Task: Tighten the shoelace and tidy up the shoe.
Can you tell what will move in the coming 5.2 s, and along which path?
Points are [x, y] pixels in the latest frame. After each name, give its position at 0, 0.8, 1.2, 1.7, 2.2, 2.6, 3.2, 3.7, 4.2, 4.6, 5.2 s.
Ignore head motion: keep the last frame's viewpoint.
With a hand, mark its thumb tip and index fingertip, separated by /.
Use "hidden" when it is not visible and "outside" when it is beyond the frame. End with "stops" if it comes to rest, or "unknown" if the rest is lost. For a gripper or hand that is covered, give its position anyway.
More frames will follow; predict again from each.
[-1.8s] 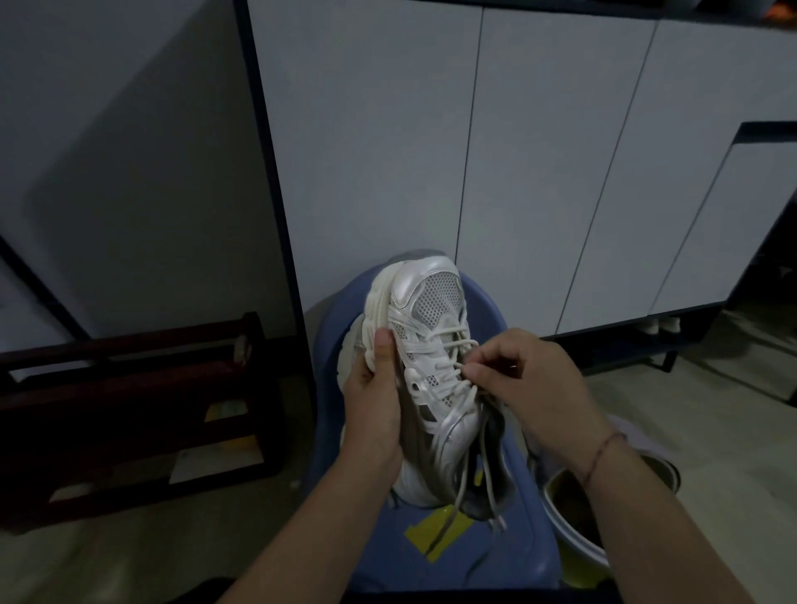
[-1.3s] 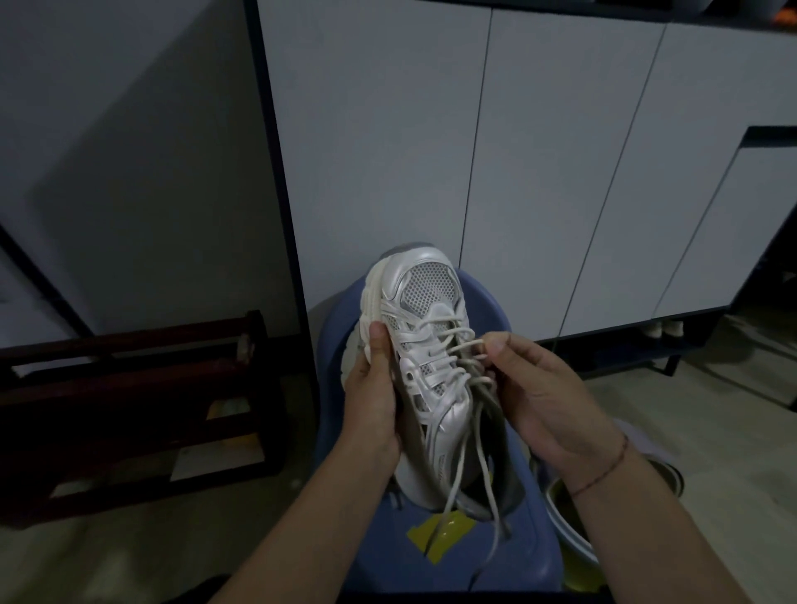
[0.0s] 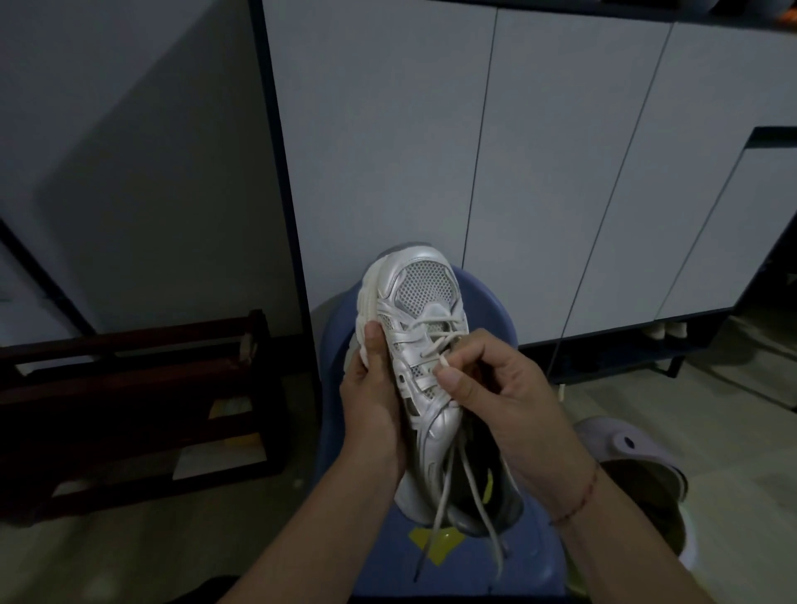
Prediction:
white mesh sneaker: [431, 384] [433, 386] [434, 385] [433, 383] [430, 379] [432, 384] [432, 384] [411, 366] [407, 369] [418, 376] [426, 386]
left hand: [375, 317]/[400, 326] [384, 314]/[398, 333] [379, 323]/[394, 330] [375, 322]/[397, 330] [380, 324]/[387, 327] [386, 325]/[383, 326] [385, 330]/[388, 331] [351, 325]/[372, 331] [350, 328]/[371, 333] [361, 328]/[381, 333] [373, 331]/[385, 335]
right hand: [437, 369]/[445, 375] [475, 352]/[477, 365] [460, 351]/[476, 371] [511, 323]/[508, 363] [461, 356]/[515, 411] [457, 378]/[470, 403] [455, 373]/[510, 419] [438, 362]/[448, 388] [434, 365]/[448, 406] [457, 361]/[457, 372] [441, 366]/[447, 379]

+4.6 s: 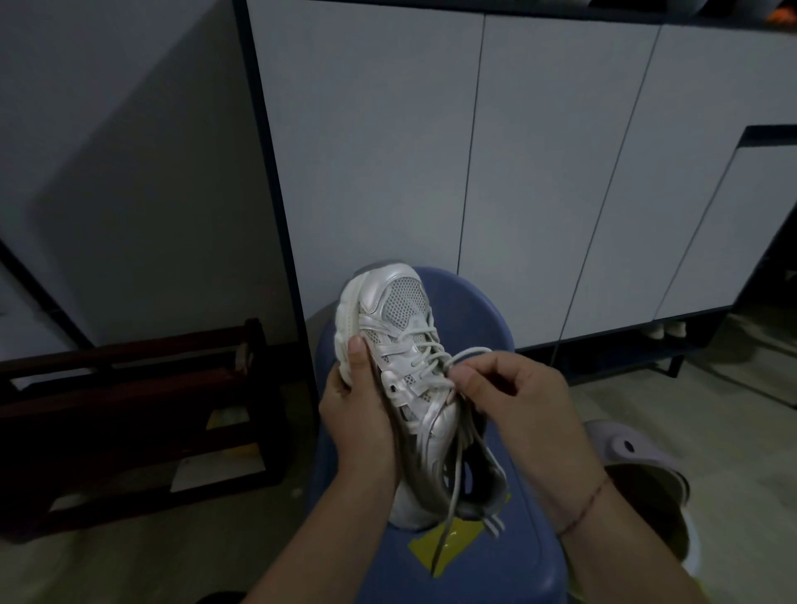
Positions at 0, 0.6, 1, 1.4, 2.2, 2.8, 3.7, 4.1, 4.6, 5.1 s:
white mesh sneaker: [411, 386] [419, 396] [419, 402] [421, 398] [414, 394] [414, 382] [399, 378] [395, 379] [386, 379] [351, 366]
left hand: [353, 338]/[374, 343] [365, 341]/[378, 344] [359, 339]/[378, 346] [361, 335]/[384, 342] [355, 331]/[384, 340] [360, 331]/[377, 334] [345, 331]/[361, 335] [338, 329]/[361, 334] [332, 327]/[359, 334] [285, 325]/[317, 334]
right hand: [449, 371]/[449, 383] [432, 377]/[438, 390] [463, 388]/[468, 371] [452, 388]/[449, 378] [456, 371]/[468, 375] [452, 370]/[474, 417] [432, 387]/[450, 430] [448, 386]/[447, 432] [442, 412]/[456, 431] [509, 395]/[508, 408]

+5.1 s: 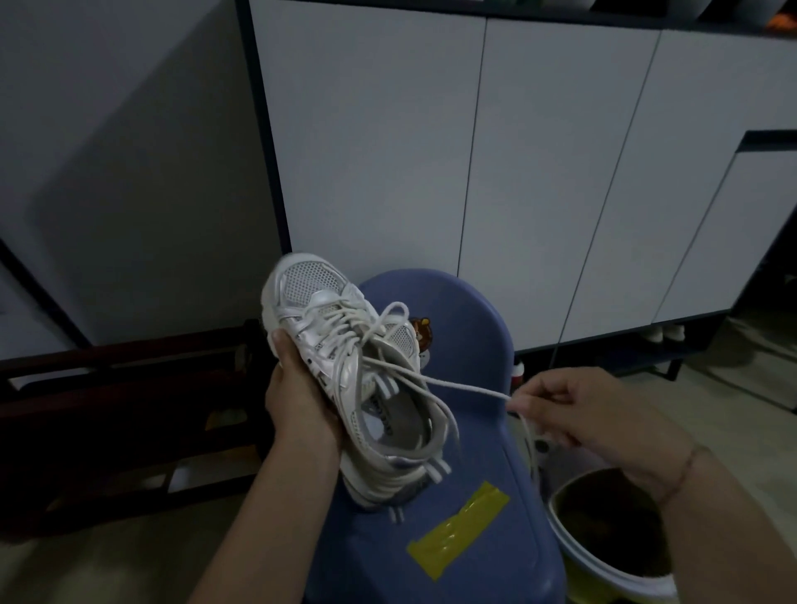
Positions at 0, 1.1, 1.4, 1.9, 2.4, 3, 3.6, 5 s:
white mesh sneaker: [351, 367] [375, 366] [375, 364] [352, 373] [369, 367] [374, 372] [389, 382] [415, 377]
left hand: [286, 325]/[318, 335] [322, 318]/[347, 323] [322, 317]/[345, 323] [289, 331]/[317, 337] [312, 321]/[338, 325] [323, 323]/[347, 330] [336, 327]/[362, 339] [362, 314]/[386, 334]
right hand: [509, 397]/[508, 411] [434, 391]/[432, 433] [436, 397]/[445, 435] [502, 365]/[489, 388] [423, 449]/[433, 446] [526, 372]/[499, 361] [511, 369]/[506, 359] [484, 398]/[487, 339]

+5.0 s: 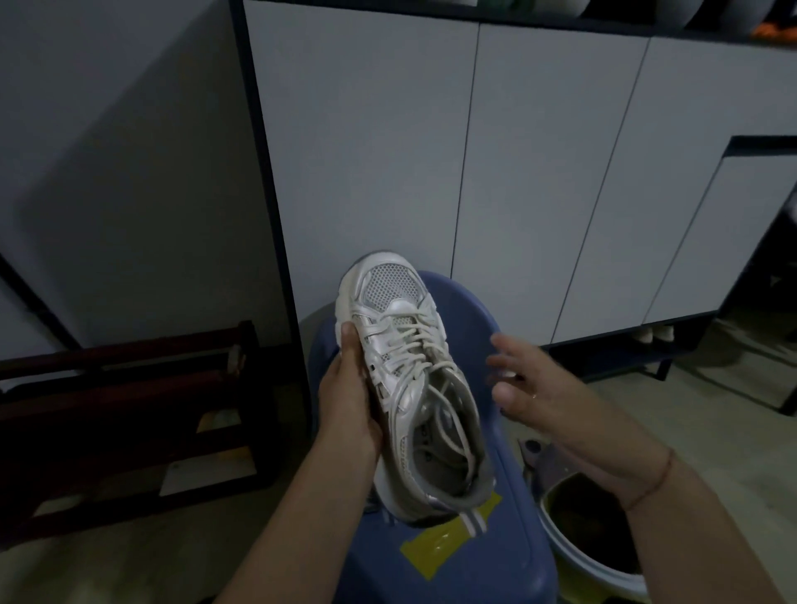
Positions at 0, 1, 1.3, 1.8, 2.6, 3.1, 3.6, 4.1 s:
white mesh sneaker: [408, 379] [451, 412] [452, 415] [473, 484] [479, 494] [294, 422] [173, 331] [184, 345]
white mesh sneaker: hidden [378, 405] [375, 412] [396, 520] [393, 565] outside [38, 336] [82, 347]
left hand: [356, 316]/[379, 335] [393, 421]/[334, 384] [397, 433]/[336, 384] [402, 451]/[382, 467] [441, 545]/[381, 451] [207, 484]/[147, 376] [109, 365]/[84, 327] [121, 359]/[110, 348]
right hand: [476, 398]/[479, 341] [450, 397]/[468, 390] [452, 448]/[464, 396] [463, 452]/[471, 455] [465, 533]/[485, 443] [259, 472]/[316, 362] [162, 355]/[182, 311] [169, 363]/[181, 338]

